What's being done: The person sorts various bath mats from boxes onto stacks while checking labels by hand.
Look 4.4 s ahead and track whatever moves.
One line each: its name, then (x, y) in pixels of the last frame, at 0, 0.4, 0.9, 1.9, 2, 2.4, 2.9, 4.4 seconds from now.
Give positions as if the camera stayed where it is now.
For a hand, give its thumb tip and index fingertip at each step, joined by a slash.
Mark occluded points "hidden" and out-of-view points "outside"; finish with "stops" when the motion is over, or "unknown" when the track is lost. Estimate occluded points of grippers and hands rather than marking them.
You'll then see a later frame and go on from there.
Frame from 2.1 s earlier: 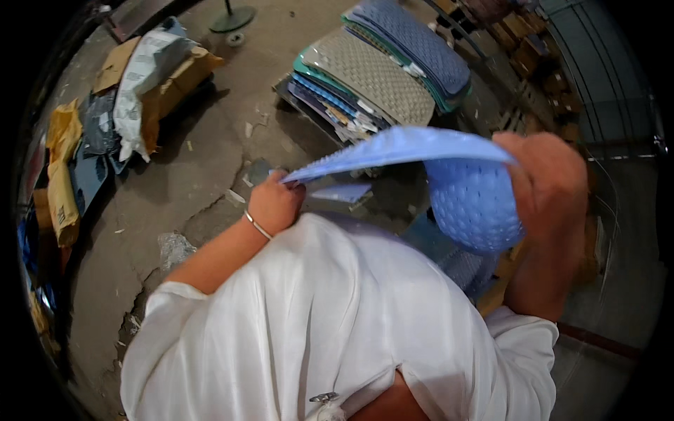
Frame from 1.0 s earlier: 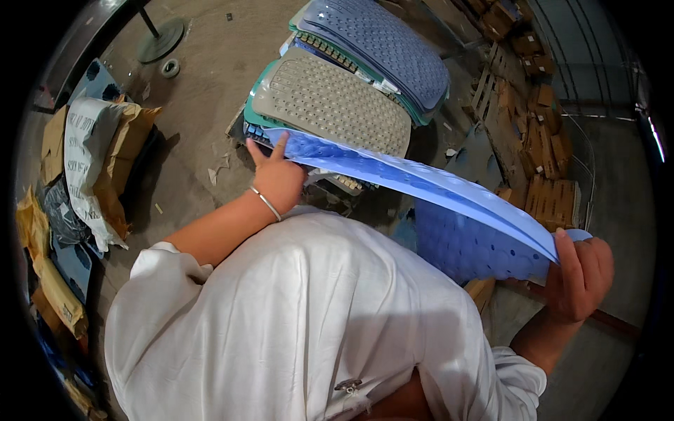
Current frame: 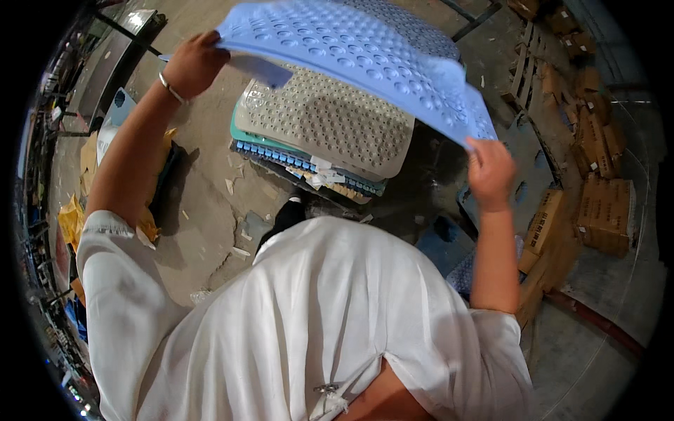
light blue bath mats: (353, 51) (323, 123) (318, 116) (333, 122) (336, 121) (337, 123) (336, 124) (324, 107)
shipping labels with metal clip: (258, 69) (254, 138) (255, 188) (258, 137) (244, 112) (258, 110) (255, 115) (310, 190)
left hand: (226, 60)/(224, 58) (244, 147)/(240, 147) (240, 193)/(235, 192) (250, 149)/(247, 156) (246, 124)/(246, 130) (254, 118)/(252, 124) (252, 124)/(253, 129) (294, 189)/(289, 195)
right hand: (474, 149)/(473, 142) (370, 186)/(375, 176) (375, 142)/(379, 143) (414, 172)/(414, 173) (416, 170)/(415, 171) (411, 177)/(411, 180) (413, 179)/(413, 182) (418, 130)/(420, 130)

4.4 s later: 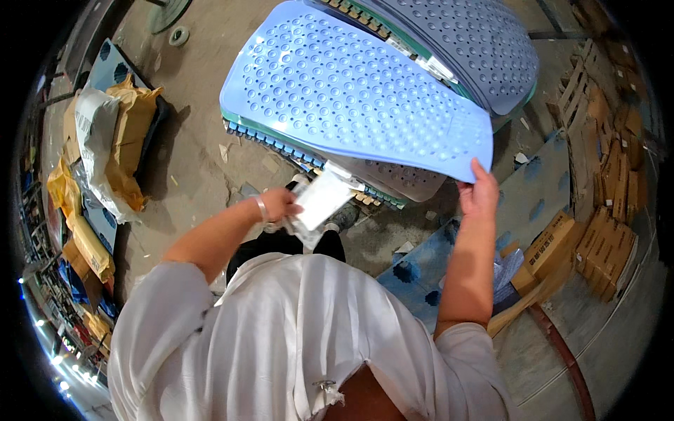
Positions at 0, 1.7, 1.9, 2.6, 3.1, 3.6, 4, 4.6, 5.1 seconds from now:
light blue bath mats: (353, 93) (368, 112) stops
shipping labels with metal clip: (319, 203) outside outside outside outside outside outside outside outside
left hand: (299, 201)/(292, 205) outside outside outside outside outside outside outside outside
right hand: (474, 163)/(473, 159) outside outside outside outside outside outside outside outside

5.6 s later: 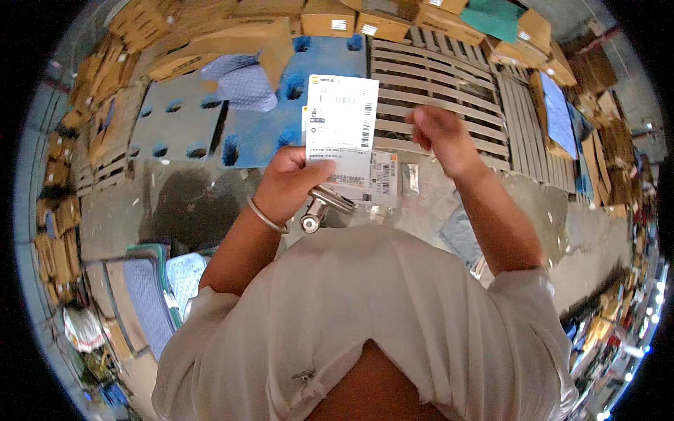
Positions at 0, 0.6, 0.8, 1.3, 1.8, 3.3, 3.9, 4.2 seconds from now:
shipping labels with metal clip: (345, 142) (437, 166) (496, 183) (546, 221) (586, 240) (628, 227) (639, 220) (641, 212)
left hand: (332, 167)/(342, 164) (425, 170)/(430, 173) (486, 186)/(487, 188) (543, 221)/(541, 224) (585, 237)/(582, 240) (627, 226)/(626, 228) (638, 220)/(637, 221) (640, 213)/(639, 214)
right hand: (414, 126)/(411, 135) (435, 324)/(437, 327) (451, 311)/(452, 313) (496, 298)/(494, 299) (488, 342)/(484, 346) (580, 290)/(578, 293) (604, 265)/(603, 265) (605, 265)/(604, 266)

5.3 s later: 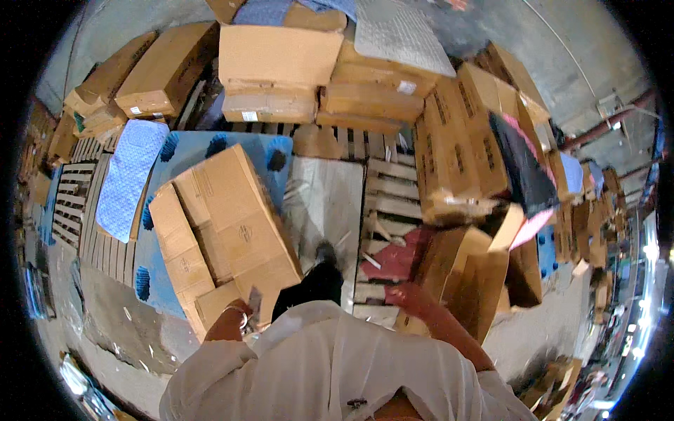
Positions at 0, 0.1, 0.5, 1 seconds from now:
shipping labels with metal clip: (254, 305) (275, 261) (242, 212) hidden
left hand: (247, 312)/(244, 309) (267, 276)/(261, 274) (249, 215)/(245, 220) (263, 266)/(262, 272)
right hand: (393, 301)/(394, 294) (403, 288)/(405, 280) (413, 198)/(416, 199) (335, 41)/(334, 45)

